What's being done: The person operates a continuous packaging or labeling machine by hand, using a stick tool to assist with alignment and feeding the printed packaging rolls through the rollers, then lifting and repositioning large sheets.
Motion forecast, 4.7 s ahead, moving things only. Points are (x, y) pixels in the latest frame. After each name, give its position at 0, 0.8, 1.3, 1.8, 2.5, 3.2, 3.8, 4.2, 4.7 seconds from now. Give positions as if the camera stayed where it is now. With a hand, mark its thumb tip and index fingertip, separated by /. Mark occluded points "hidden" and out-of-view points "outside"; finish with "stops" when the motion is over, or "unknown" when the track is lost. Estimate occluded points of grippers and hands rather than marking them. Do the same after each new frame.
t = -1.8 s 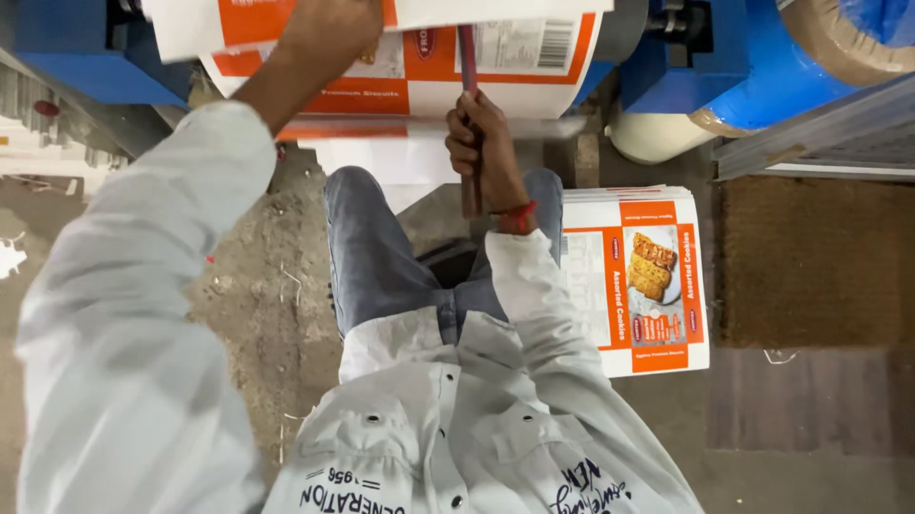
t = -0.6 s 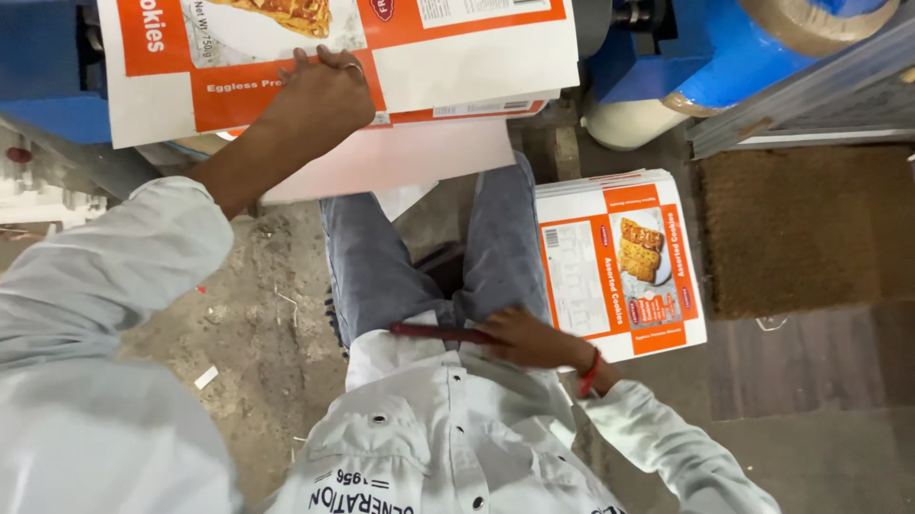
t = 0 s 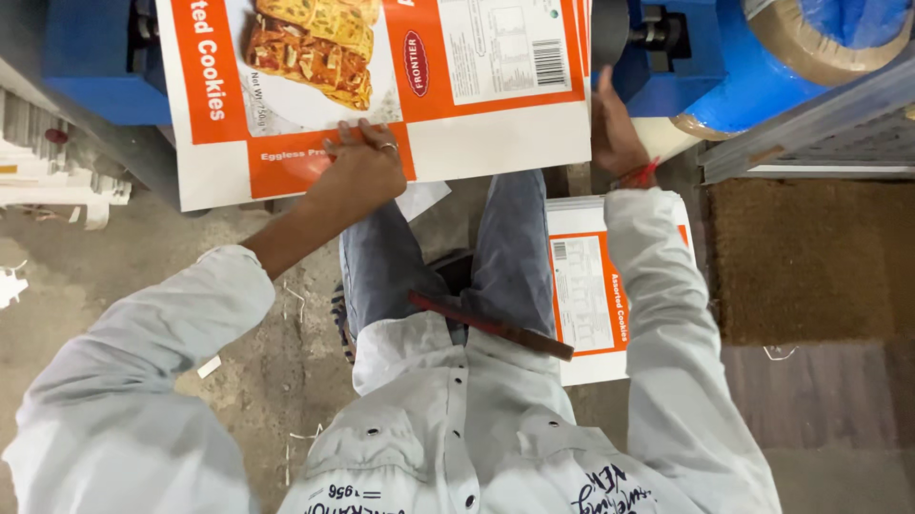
bunch of printed cookie packaging sheets: (379, 89) (462, 166) (498, 148) (468, 149) (424, 123) (341, 150) (348, 183) (374, 175) (424, 175)
left hand: (363, 150)/(375, 121) (292, 208)/(304, 205) (319, 210)/(338, 198) (182, 214)/(271, 175) (357, 244)/(364, 224) (266, 237)/(268, 211) (159, 340)/(161, 326) (115, 347)/(129, 341) (72, 362)/(66, 349)
right hand: (595, 76)/(547, 86) (612, 299)/(611, 272) (643, 243)/(636, 214) (625, 213)/(623, 192) (529, 263)/(529, 228) (546, 32)/(529, 32) (596, 136)/(585, 124) (624, 87)/(619, 77) (726, 148)/(722, 116)

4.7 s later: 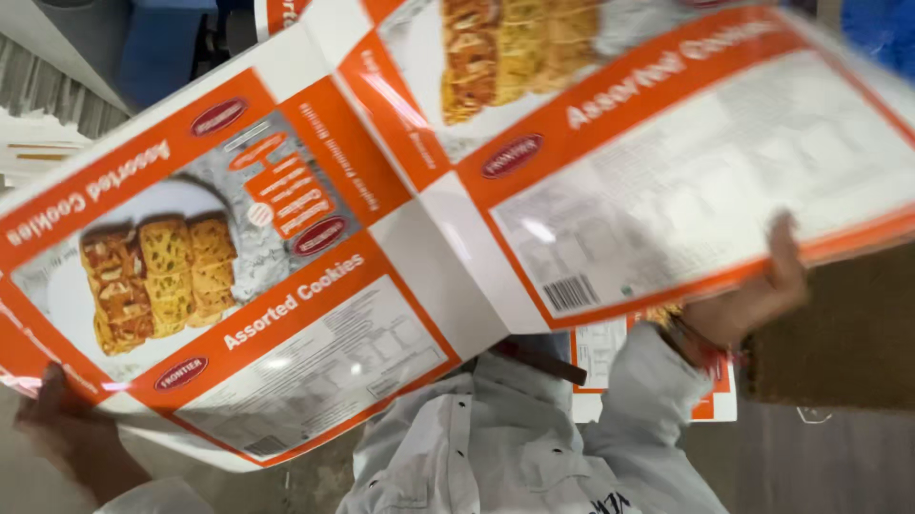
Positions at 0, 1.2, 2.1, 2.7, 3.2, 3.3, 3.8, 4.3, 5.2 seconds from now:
long red blade tool with brown handle: (538, 360) hidden (616, 345) (790, 354) outside outside (560, 361) (576, 370) (576, 370)
bunch of printed cookie packaging sheets: (436, 221) (514, 197) (486, 200) (496, 167) (504, 126) (491, 121) (488, 145) (616, 198) (517, 153)
left hand: (62, 376)/(59, 361) (480, 292)/(476, 263) (598, 282)/(597, 272) (557, 296)/(570, 281) (433, 292)/(434, 275) (449, 274)/(465, 252) (528, 215)/(532, 210) (546, 304)/(549, 284) (352, 160)/(349, 121)
right hand: (762, 231)/(760, 193) (366, 230)/(369, 188) (633, 380)/(646, 372) (782, 331)/(798, 327) outside outside (622, 360)/(616, 327) outside (414, 291)/(409, 244)

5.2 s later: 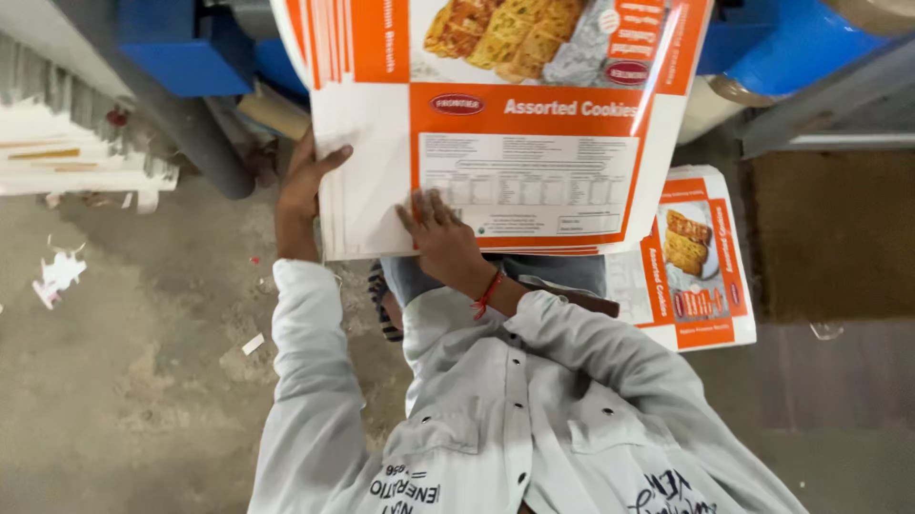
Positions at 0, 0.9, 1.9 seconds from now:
bunch of printed cookie packaging sheets: (493, 121) (503, 97) (609, 130)
left hand: (351, 143)/(343, 109) (318, 81)/(296, 68) (516, 70)/outside
right hand: (418, 255)/(408, 214) (704, 77)/(727, 53) (716, 248)/(729, 252)

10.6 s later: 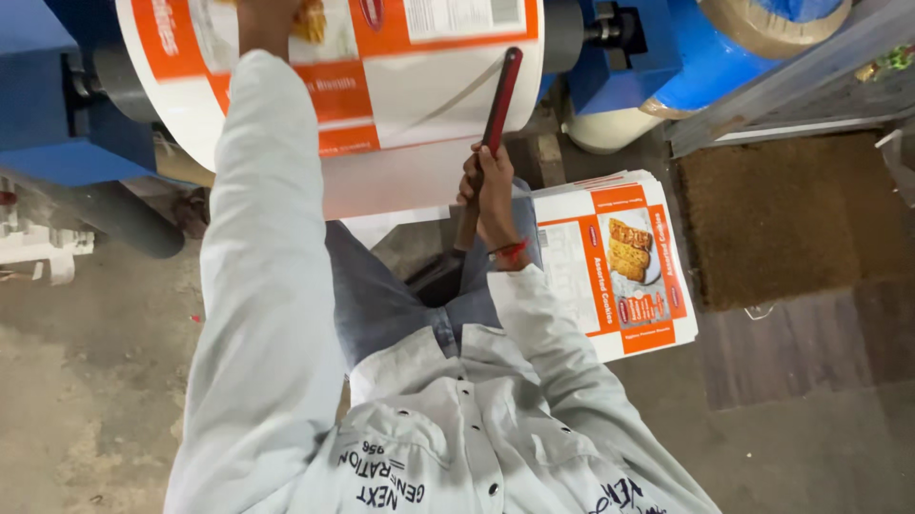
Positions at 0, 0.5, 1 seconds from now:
long red blade tool with brown handle: (489, 147) (533, 79) (458, 121)
right hand: (485, 147)/(477, 151) (535, 64)/(525, 65) (465, 98)/(458, 92)

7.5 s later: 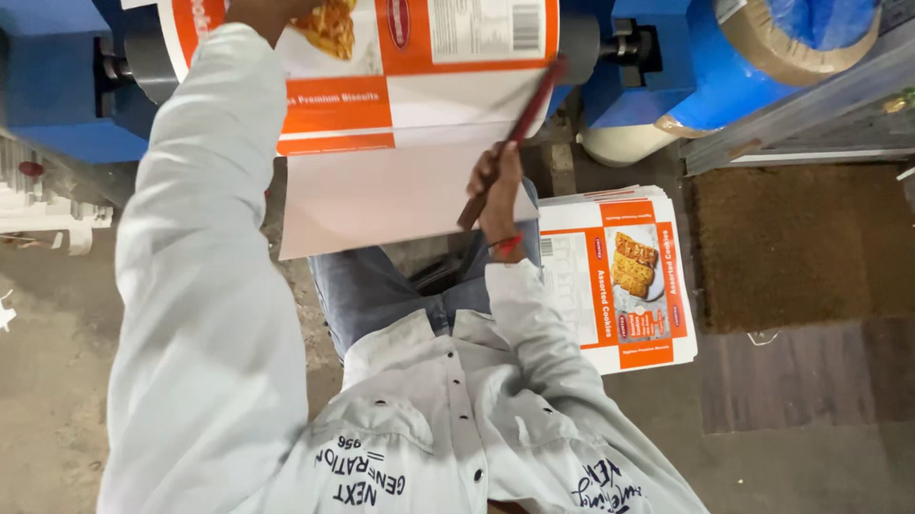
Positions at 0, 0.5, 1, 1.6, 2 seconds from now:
long red blade tool with brown handle: (510, 143) (426, 143) (523, 138) (456, 144) (450, 110)
bunch of printed cookie packaging sheets: hidden (349, 38) outside (346, 57) (323, 22)
right hand: (518, 140)/(497, 152) (427, 128)/(420, 156) (530, 131)/(506, 144) (459, 141)/(444, 158) (457, 88)/(444, 110)

